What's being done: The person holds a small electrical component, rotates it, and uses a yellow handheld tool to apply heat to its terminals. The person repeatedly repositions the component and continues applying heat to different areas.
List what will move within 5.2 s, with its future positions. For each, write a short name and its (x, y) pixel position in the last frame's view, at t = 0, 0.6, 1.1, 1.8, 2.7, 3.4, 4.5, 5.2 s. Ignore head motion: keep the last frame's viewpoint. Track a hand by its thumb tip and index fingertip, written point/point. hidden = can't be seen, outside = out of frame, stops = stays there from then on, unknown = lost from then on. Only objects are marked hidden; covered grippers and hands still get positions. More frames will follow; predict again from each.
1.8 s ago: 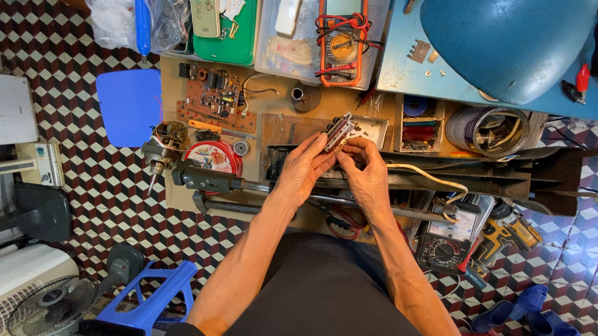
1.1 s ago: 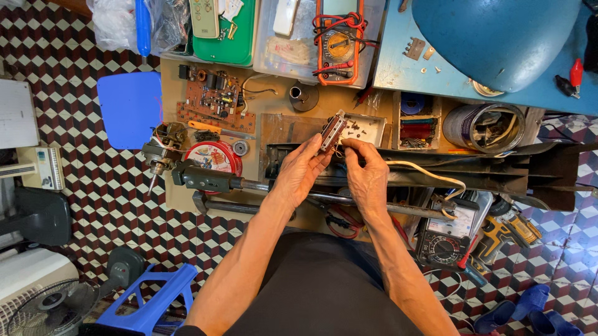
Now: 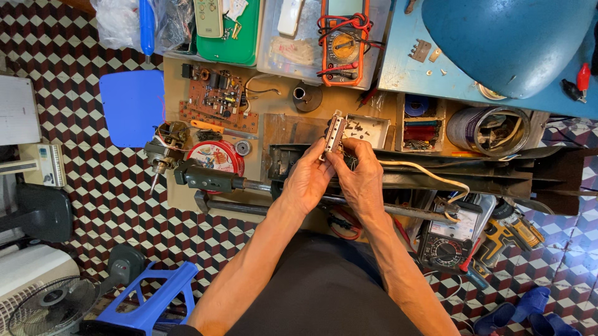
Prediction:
push-button fan switch assembly: (334, 134) (334, 136) (339, 134) (340, 134) (342, 134) (337, 135) (344, 136) (355, 138)
left hand: (320, 142)/(326, 140) (320, 149)/(322, 147) (325, 148)/(329, 145) (326, 147)/(328, 146) (327, 148)/(330, 145) (326, 149)/(330, 147) (328, 148)/(330, 146) (346, 158)/(344, 152)
right hand: (329, 155)/(341, 143) (330, 159)/(340, 147) (333, 158)/(345, 148) (335, 158)/(346, 148) (336, 158)/(347, 148) (333, 159)/(344, 144) (336, 158)/(346, 144) (379, 146)/(374, 140)

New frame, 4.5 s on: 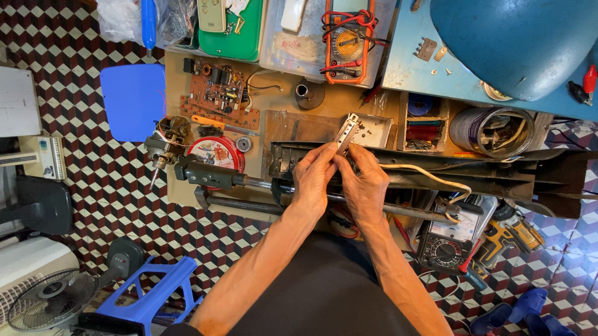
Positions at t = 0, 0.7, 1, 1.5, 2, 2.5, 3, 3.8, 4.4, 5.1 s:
push-button fan switch assembly: (347, 134) (358, 137) (366, 139) (368, 141) (369, 143) (367, 143) (364, 144) (367, 143) (360, 142) (360, 143)
left hand: (330, 147)/(333, 145) (348, 157)/(346, 151) (357, 160)/(353, 151) (360, 161)/(346, 131) (364, 163)/(360, 135) (364, 162)/(358, 136) (360, 162)/(356, 134) (347, 160)/(349, 133) (354, 166)/(354, 124) (356, 155)/(362, 131)
right hand: (338, 157)/(348, 143) (382, 146)/(377, 140) (387, 138)/(375, 133) (389, 142)/(379, 133) (395, 141)/(381, 131) (393, 142)/(380, 130) (392, 142)/(379, 133) (396, 141)/(383, 129) (384, 142)/(378, 130) (383, 143)/(378, 130)

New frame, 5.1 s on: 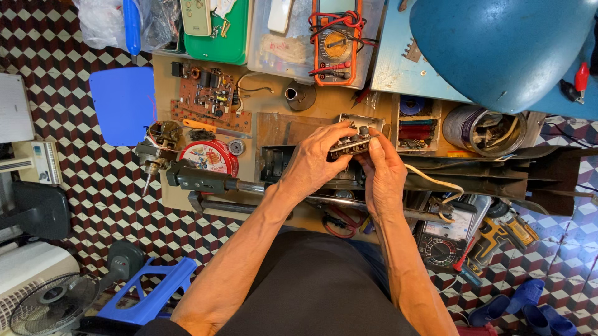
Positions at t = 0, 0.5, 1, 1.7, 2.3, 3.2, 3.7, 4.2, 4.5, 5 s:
push-button fan switch assembly: (351, 144) (353, 142) (352, 140) (346, 142) (345, 145) (342, 141) (335, 136) (341, 130) stops
left hand: (348, 157)/(353, 131) (344, 160)/(335, 122) (332, 159)/(331, 130) (353, 156)/(352, 124) (347, 156)/(350, 131) (325, 162)/(323, 130) (333, 149)/(329, 119) (327, 141)/(328, 128) stops
right hand: (375, 143)/(369, 129) (378, 142)/(372, 128) (377, 139)/(371, 127) (369, 141)/(365, 128) (365, 142)/(361, 129) (368, 136)/(361, 126) (363, 126)/(355, 120) (358, 130)/(355, 119) stops

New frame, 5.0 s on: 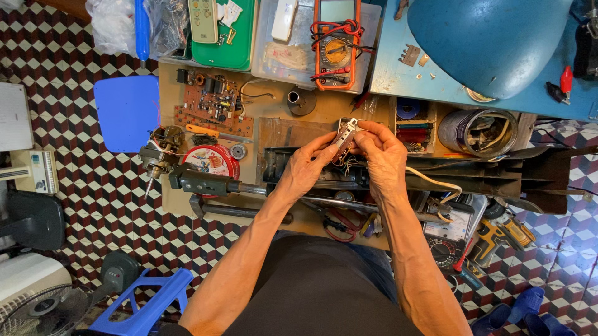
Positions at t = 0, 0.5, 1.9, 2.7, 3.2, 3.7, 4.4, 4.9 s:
push-button fan switch assembly: (344, 137) (343, 137) (332, 164) (333, 170) (331, 167) stops
left hand: (334, 148)/(335, 133) (332, 148)/(334, 135) (330, 175)/(332, 160) (326, 170)/(337, 162) (326, 169)/(338, 160) (323, 167)/(335, 157) (326, 166)/(337, 154) (319, 159)/(331, 157)
right hand: (359, 135)/(358, 124) (362, 136)/(361, 124) (362, 174)/(353, 168) (349, 181)/(345, 178) (349, 181)/(342, 176) stops

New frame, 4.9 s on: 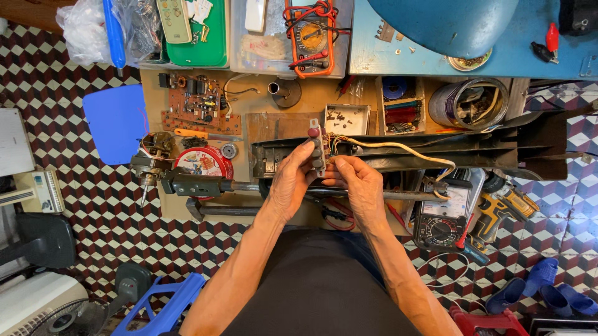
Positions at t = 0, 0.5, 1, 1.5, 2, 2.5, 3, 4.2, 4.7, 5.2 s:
push-button fan switch assembly: (317, 147) (318, 148) (318, 145) (324, 120) (320, 115) (318, 116) (321, 115) (323, 119) (318, 135) (329, 144)
left hand: (306, 144)/(319, 142) (307, 147)/(319, 136) (304, 141)/(318, 144) (314, 106)/(325, 118) (309, 99)/(321, 112) (307, 96)/(319, 112) (309, 100)/(320, 111) (313, 107)/(330, 107) (307, 126)/(319, 126) (322, 141)/(329, 125)
right hand: (341, 160)/(330, 158) (342, 159)/(331, 158) (341, 157)/(330, 154) (350, 114)/(344, 113) (340, 114)/(336, 114) (339, 116)/(336, 116) (340, 120)/(337, 117) (340, 124)/(337, 122) (425, 167)/(417, 158) (558, 212)/(552, 202)

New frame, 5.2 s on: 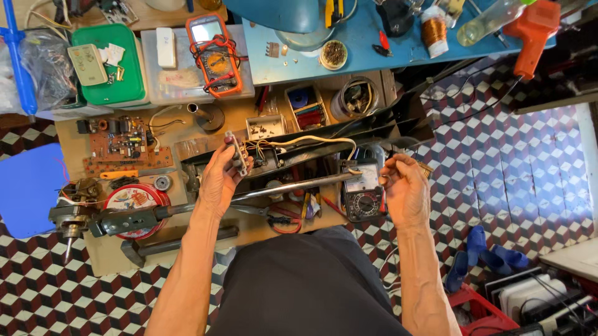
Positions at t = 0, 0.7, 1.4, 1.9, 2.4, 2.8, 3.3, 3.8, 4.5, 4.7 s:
push-button fan switch assembly: (237, 154) (235, 174) (238, 166) (237, 161) (235, 159) (241, 162) (225, 162) (224, 156) (250, 144) (252, 142)
yellow utility knife: (331, 11) (331, 11) hidden hidden (347, 44) (398, 71) (391, 62) (413, 129) (391, 206) (400, 222)
left hand: (229, 150)/(235, 140) (223, 173)/(230, 167) (229, 163)/(237, 154) (225, 159)/(235, 150) (224, 159)/(233, 149) (229, 161)/(239, 151) (239, 142)/(238, 140) (228, 142)/(225, 138) (247, 139)/(251, 129) (246, 139)/(251, 128)
right hand: (402, 166)/(397, 161) (401, 130)/(388, 143) (345, 36)/(353, 50) (317, 20)/(330, 31) (360, 53)/(356, 60) (410, 75)/(413, 70) (369, 60)/(379, 55) (402, 114)/(386, 119) (358, 197)/(349, 197) (363, 212)/(355, 206)

